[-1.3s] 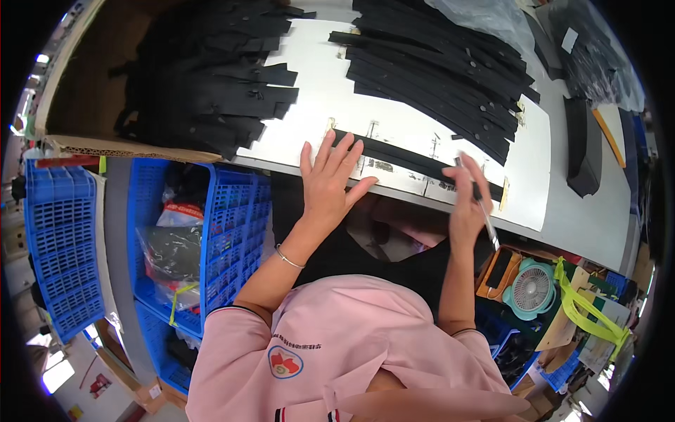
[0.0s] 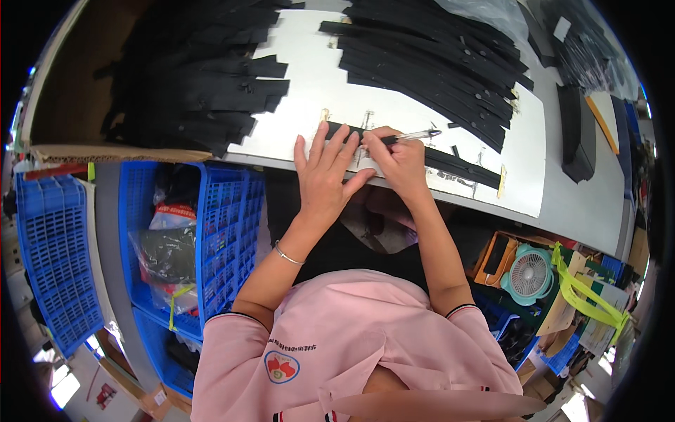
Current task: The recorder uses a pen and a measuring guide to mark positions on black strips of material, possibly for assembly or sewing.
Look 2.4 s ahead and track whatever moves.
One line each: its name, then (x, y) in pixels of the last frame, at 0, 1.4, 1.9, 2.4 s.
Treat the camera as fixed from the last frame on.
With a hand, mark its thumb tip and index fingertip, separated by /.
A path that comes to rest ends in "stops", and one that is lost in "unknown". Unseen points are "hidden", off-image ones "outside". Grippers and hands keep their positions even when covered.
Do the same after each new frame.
pen with black grip: (403, 137) (460, 155) (498, 178) (505, 175)
left hand: (368, 172)/(355, 138) (409, 173)/(412, 152) (403, 178)/(408, 159) (445, 179)/(450, 165)
right hand: (368, 138)/(370, 143) (431, 149)/(428, 154) (473, 164)/(463, 169) (486, 161)/(475, 165)

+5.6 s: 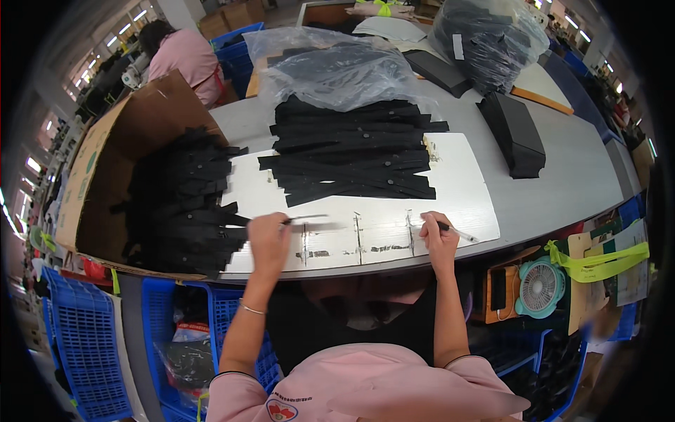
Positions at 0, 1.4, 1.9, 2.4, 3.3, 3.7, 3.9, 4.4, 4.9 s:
pen with black grip: (448, 229) (442, 270) (389, 239) (342, 230) (340, 231) (397, 224) (396, 222) (389, 228) (384, 230)
black zipper strip: (264, 222) (355, 240) stops
left hand: (288, 229)/(285, 220) (321, 271)/(298, 243) (324, 271)/(299, 245) (328, 272)/(302, 245) (326, 272)/(302, 246) (325, 273)/(301, 247) (325, 271)/(301, 246) (354, 250)/(352, 238) (355, 245)/(355, 239)
right hand: (426, 218)/(422, 217) (431, 250)/(435, 234) (361, 231)/(354, 225) (315, 233)/(317, 232) (314, 242)/(314, 246) (374, 224)/(371, 230) (373, 222)/(371, 229) (366, 228)/(368, 234) (365, 232)/(370, 241)

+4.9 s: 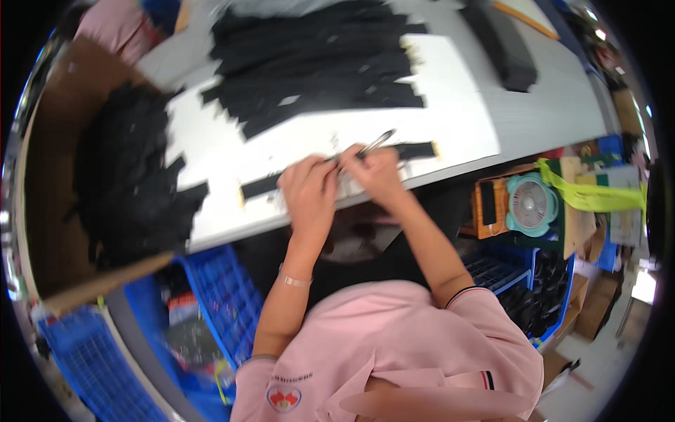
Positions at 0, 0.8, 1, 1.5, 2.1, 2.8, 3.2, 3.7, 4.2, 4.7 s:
pen with black grip: (364, 151) (402, 194) (404, 192) (410, 196) (439, 148) (436, 145) (428, 148) (452, 148) (452, 142) (450, 142)
black zipper strip: (337, 165) (337, 165) (337, 165) (337, 165) (337, 165) (337, 165) (337, 165) (330, 165) (325, 132) (325, 132)
left hand: (332, 174)/(331, 167) (321, 178)/(320, 173) (321, 177)/(320, 171) (372, 166)/(372, 158) (388, 160)/(387, 151) (388, 162)/(387, 154) (390, 162)/(390, 153) (369, 179)/(361, 156) (254, 185)/(255, 155) (275, 175)/(280, 161)
right hand: (342, 156)/(349, 166) (395, 173)/(403, 154) (397, 171)/(404, 150) (403, 173)/(410, 154) (408, 142)/(404, 137) (407, 143)/(402, 150) (401, 149)/(399, 155) (427, 141)/(419, 150) (429, 130)/(417, 132) (426, 132)/(415, 130)

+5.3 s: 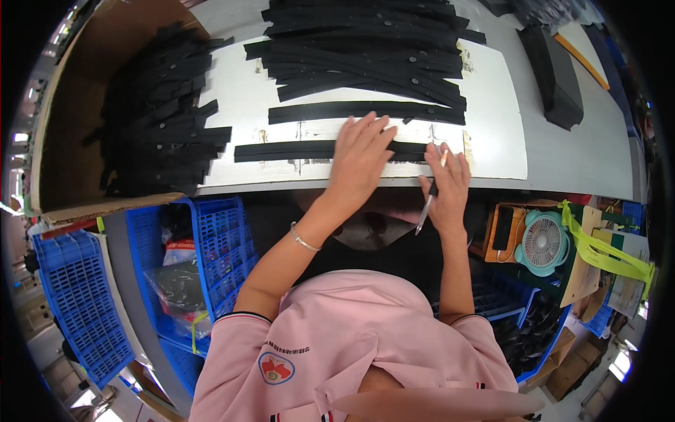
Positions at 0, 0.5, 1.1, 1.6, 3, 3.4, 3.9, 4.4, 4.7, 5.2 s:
pen with black grip: (431, 195) (461, 192) (388, 142) (345, 134) (414, 136) (414, 138) (427, 143) (477, 141) (476, 142) (466, 143)
black zipper strip: (335, 150) (363, 145) stops
left hand: (389, 154)/(395, 131) (319, 173)/(305, 147) (320, 174)/(297, 143) unknown
right hand: (423, 176)/(428, 153) (453, 169)/(462, 149) (348, 135)/(341, 125) (314, 134)/(315, 136) (386, 129)/(381, 137) (382, 135)/(381, 145) (391, 143)/(385, 153) (451, 130)/(440, 138) (453, 131)/(441, 137) (441, 133)/(435, 141)

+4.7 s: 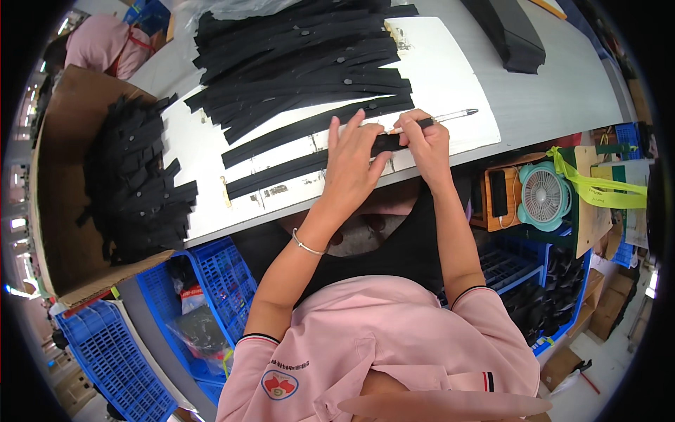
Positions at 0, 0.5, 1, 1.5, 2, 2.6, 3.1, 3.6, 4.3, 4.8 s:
pen with black grip: (432, 120) (423, 124) (426, 128) (435, 130) (443, 122) (440, 121) (420, 127) (157, 184) (162, 186) (186, 186)
black zipper strip: (314, 123) (314, 123) (314, 123) (314, 123) (297, 103) hidden hidden hidden hidden hidden
black zipper strip: (322, 160) (322, 160) (322, 160) (315, 157) (298, 117) (283, 130) stops
bunch of black zipper strips: hidden hidden hidden hidden (150, 227) (155, 215) (152, 214) (145, 217) (151, 222) (154, 223)
left hand: (387, 154)/(382, 130) (380, 152)/(376, 141) (378, 151)/(377, 142) (383, 149)/(375, 109) (349, 95)/(315, 60) (151, 198)/(133, 226) (150, 204)/(134, 231) (153, 207)/(144, 231) (152, 216)/(150, 225) (171, 212)/(161, 230)
right hand: (404, 117)/(395, 127) (393, 123)/(390, 133) (397, 130)/(397, 141) (404, 135)/(401, 144) (413, 118)/(408, 128) (414, 116)/(407, 124) (393, 117)/(386, 112) (149, 197)/(145, 184) (155, 211)/(152, 190) (179, 202)/(169, 180)

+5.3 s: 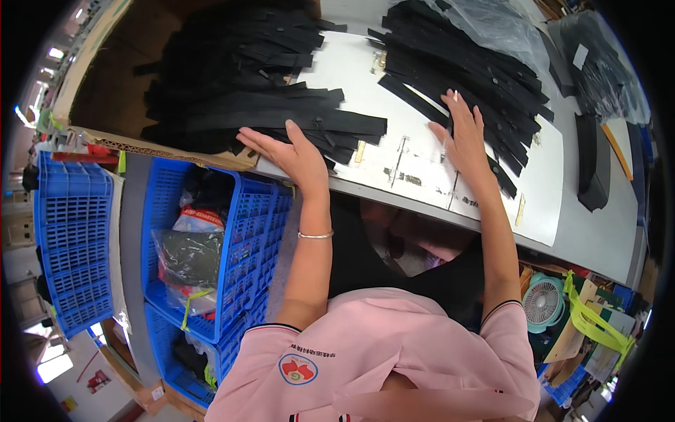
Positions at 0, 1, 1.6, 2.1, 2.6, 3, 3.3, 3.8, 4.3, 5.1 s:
pen with black grip: (451, 121) (480, 150) (466, 187) (472, 229) (506, 238) (510, 236) (510, 239) (464, 168) (441, 158) (459, 170)
black zipper strip: hidden hidden (406, 153) (442, 158) (455, 173) (451, 178) stops
left hand: (288, 124)/(240, 132) (370, 156)/(372, 135) (375, 161)/(377, 139) (430, 197)/(434, 165) (420, 206)/(412, 161) (395, 206)/(384, 163) (393, 196)/(388, 158) stops
right hand: (432, 126)/(443, 100) (469, 141)/(479, 127) (453, 170)/(456, 163) (473, 208)/(484, 200) (502, 217)/(510, 205) (505, 216)/(513, 207) (508, 219)/(514, 207) (434, 160)/(426, 156) (413, 151)/(412, 157) (431, 165)/(426, 169)

